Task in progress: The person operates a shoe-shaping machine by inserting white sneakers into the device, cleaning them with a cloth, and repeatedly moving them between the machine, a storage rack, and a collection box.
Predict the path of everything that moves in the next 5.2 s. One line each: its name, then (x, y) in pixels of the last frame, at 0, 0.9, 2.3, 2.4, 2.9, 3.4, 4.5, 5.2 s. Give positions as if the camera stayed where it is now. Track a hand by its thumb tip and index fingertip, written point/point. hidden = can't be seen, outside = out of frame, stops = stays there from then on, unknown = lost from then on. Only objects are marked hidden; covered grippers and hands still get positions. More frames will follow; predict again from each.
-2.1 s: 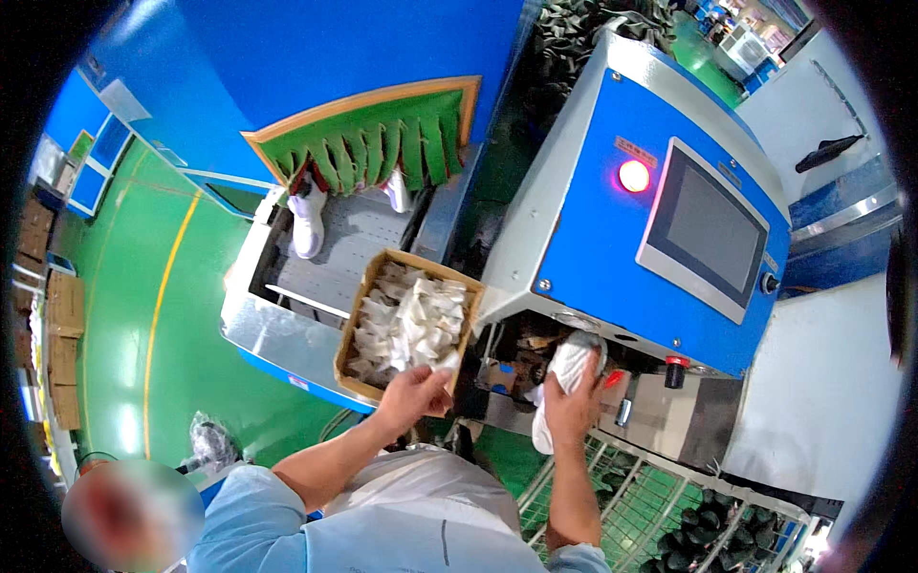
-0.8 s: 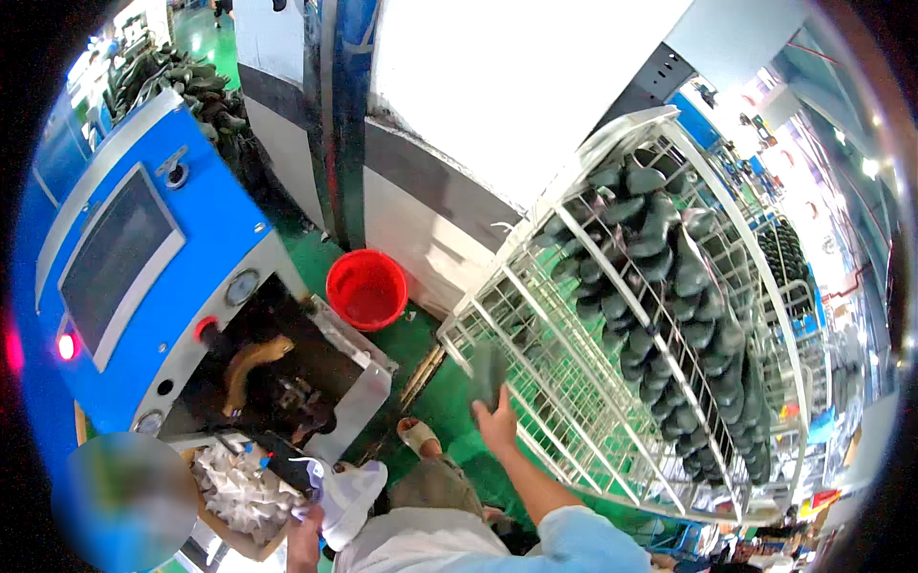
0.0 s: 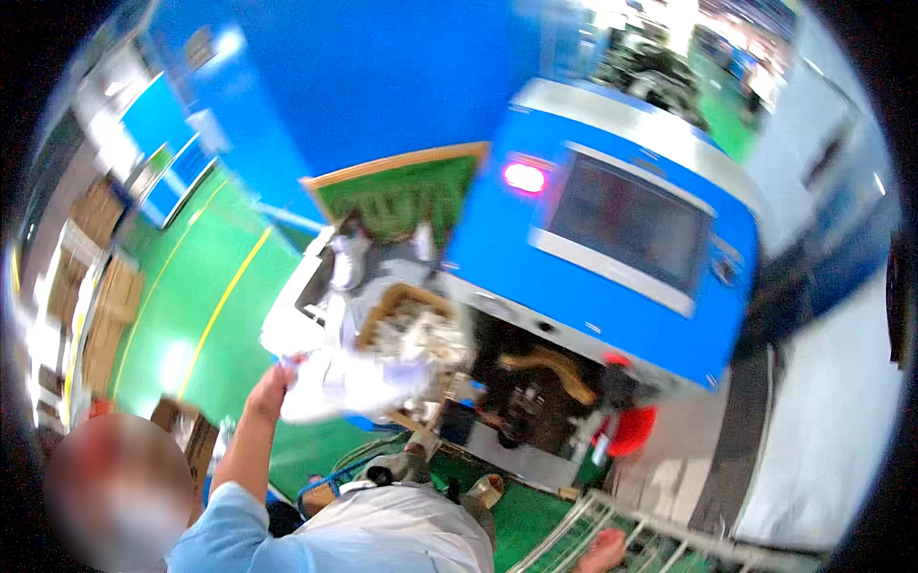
white and lavender sneaker: (351, 384) (309, 360) stops
white and lavender sneaker: (346, 259) (353, 268) (487, 521) (513, 510) (528, 443) (513, 466) (536, 442) (544, 413)
white fabric strip: hidden hidden (468, 484) (468, 496) (501, 448) hidden hidden hidden
left hand: (292, 374)/(309, 364) (358, 269)/(352, 270) (466, 494)/(466, 484) (453, 499)/(465, 493) (496, 445)/(501, 447) (423, 438)/(410, 444) (503, 452)/(510, 465) (475, 441)/(468, 454)
right hand: (622, 530)/(622, 527) (547, 337)/(584, 312) (499, 523)/(536, 482) (523, 507)/(563, 477) (535, 427)/(579, 390) (517, 459)/(568, 424) (542, 439)/(587, 395) (538, 412)/(578, 383)

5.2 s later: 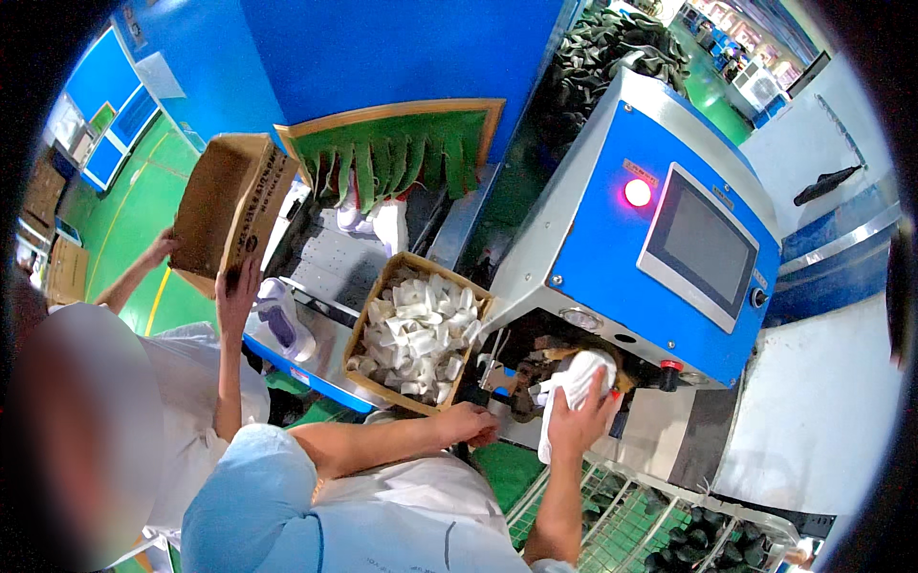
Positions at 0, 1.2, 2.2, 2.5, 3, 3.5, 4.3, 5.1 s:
white and lavender sneaker: (283, 318) (283, 318) (273, 316) (242, 407) hidden hidden hidden hidden
white and lavender sneaker: (577, 397) (433, 467) (302, 304) (276, 415) hidden hidden hidden hidden
white and lavender sneaker: (390, 225) (390, 225) (390, 225) (390, 225) (390, 229) (390, 233) (446, 339) (531, 486)
left hand: (498, 420)/(491, 433) (410, 456)/(412, 446) (310, 344)/(299, 342) (267, 445)/(260, 441) (209, 543)/(210, 550) (397, 233)/(365, 242) (429, 363)/(421, 328) (500, 419)/(511, 439)
right hand: (562, 393)/(605, 369) (602, 510)/(611, 522) (539, 452)/(539, 451) (516, 411)/(518, 397) (470, 419)/(468, 405) (519, 435)/(523, 423) (431, 376)/(521, 326) (554, 483)/(549, 449)

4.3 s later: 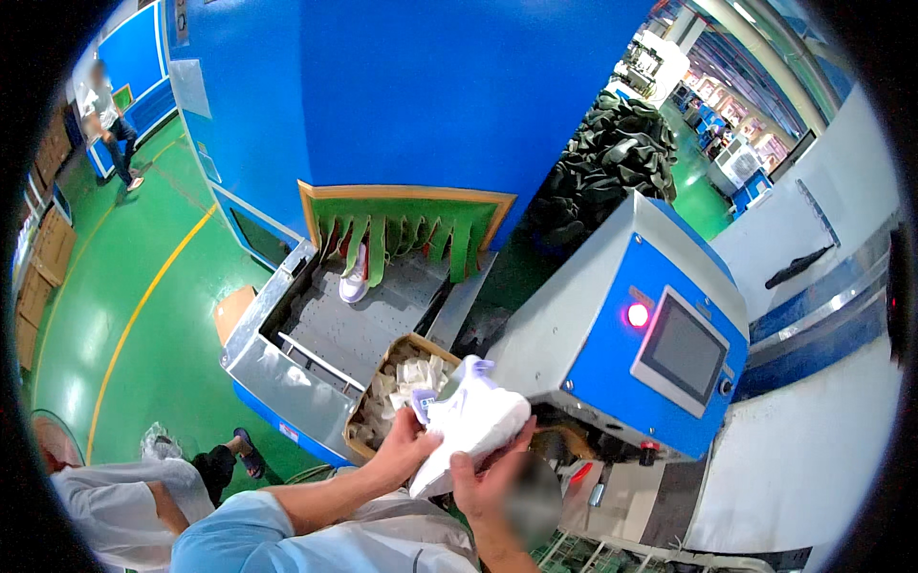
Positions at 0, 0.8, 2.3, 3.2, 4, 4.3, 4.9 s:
white and lavender sneaker: (468, 425) (518, 545) (556, 472) (450, 516) (424, 519) (295, 355) (329, 397)
dark green shoe last: hidden (492, 525) hidden (537, 553) hidden hidden hidden
left hand: (439, 441)/(430, 408) (496, 491)/(503, 509) (450, 454)/(439, 453) (432, 495)/(440, 483) (392, 484)/(397, 464) (289, 397)/(286, 395) (319, 434)/(305, 436)
right hand: (456, 457)/(529, 415) (543, 546)/(536, 517) (543, 469)/(589, 451) (514, 570)/(541, 569) outside (540, 525)/(539, 519) (472, 518)/(482, 515)

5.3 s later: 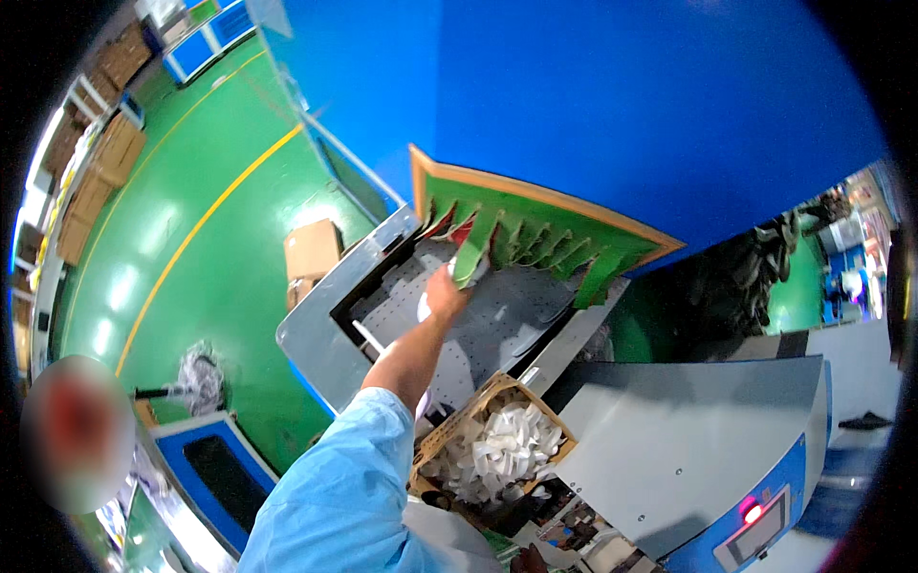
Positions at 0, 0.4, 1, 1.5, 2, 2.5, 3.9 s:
white and lavender sneaker: (402, 430) (400, 449) stops
white and lavender sneaker: (449, 285) (525, 473) outside outside (584, 548) (593, 551) (430, 533)
dark green shoe last: hidden (510, 446) (534, 571) hidden hidden hidden hidden
white fabric strip: hidden hidden outside (531, 572) (525, 539) hidden hidden
left hand: (472, 289)/(451, 272) (505, 500)/(509, 433) outside outside/(522, 568) (524, 549)/(509, 544) (519, 537)/(498, 538) (372, 509)/(385, 493)
right hand: (518, 562)/(532, 550) (545, 535)/(562, 512) outside/(570, 572) outside/(609, 569) (585, 536)/(626, 529) (577, 545)/(618, 547) outside

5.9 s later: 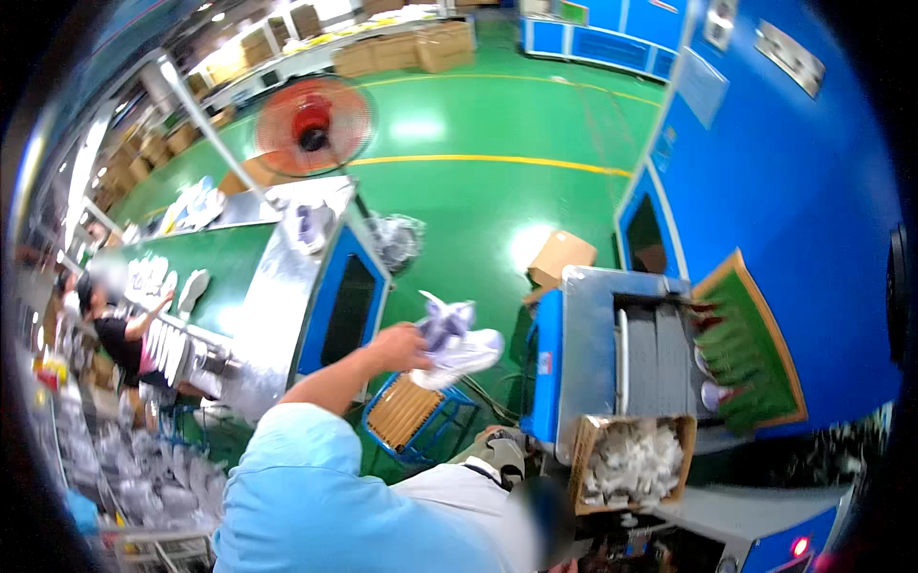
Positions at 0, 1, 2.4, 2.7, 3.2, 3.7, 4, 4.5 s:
white and lavender sneaker: (716, 394) (715, 376) outside outside outside outside outside (607, 572)
left hand: (430, 368)/(422, 355) (680, 387)/(690, 374) (599, 552)/(596, 542) (611, 548)/(597, 555) (587, 568)/(580, 558) (569, 546)/(562, 539) (586, 514)/(578, 506) (605, 534)/(577, 540)
right hand: (553, 560)/(563, 557) (731, 544)/(750, 551) outside outside outside (621, 565)/outside (621, 561)/outside (575, 560)/outside

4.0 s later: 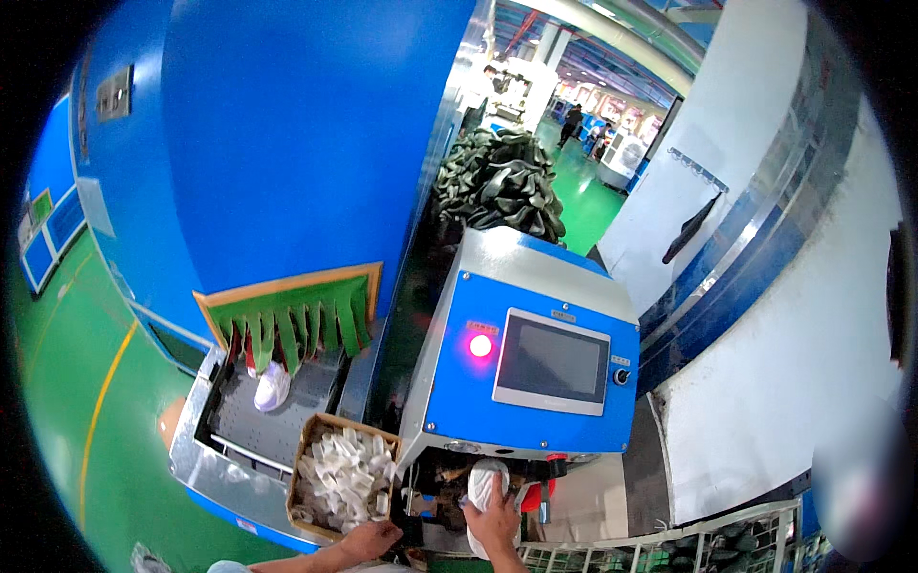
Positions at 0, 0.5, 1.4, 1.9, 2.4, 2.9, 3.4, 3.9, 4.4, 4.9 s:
white and lavender sneaker: (488, 501) (465, 533) (411, 572) outside outside (258, 445) (210, 461) stops
white and lavender sneaker: hidden (249, 371) (249, 371) (249, 371) (249, 371) (249, 371) (249, 371) (245, 360) (263, 439) (436, 553)
dark green shoe last: hidden hidden (482, 525) (529, 571) hidden hidden hidden hidden hidden hidden
left hand: (400, 534)/(394, 535) (423, 526)/(433, 540) (410, 552)/(411, 552) outside/(431, 572) outside (237, 495)/(237, 488) (253, 436)/(250, 427) (270, 382)/(260, 371) (277, 493)/(264, 452) outside/(430, 537)
right hand: (467, 503)/(503, 473) (448, 552)/(479, 528) (491, 549)/(497, 528) outside outside outside/(549, 570) (477, 450)/(502, 427) (468, 455)/(503, 437) (350, 499)/(389, 453) outside/(469, 515)

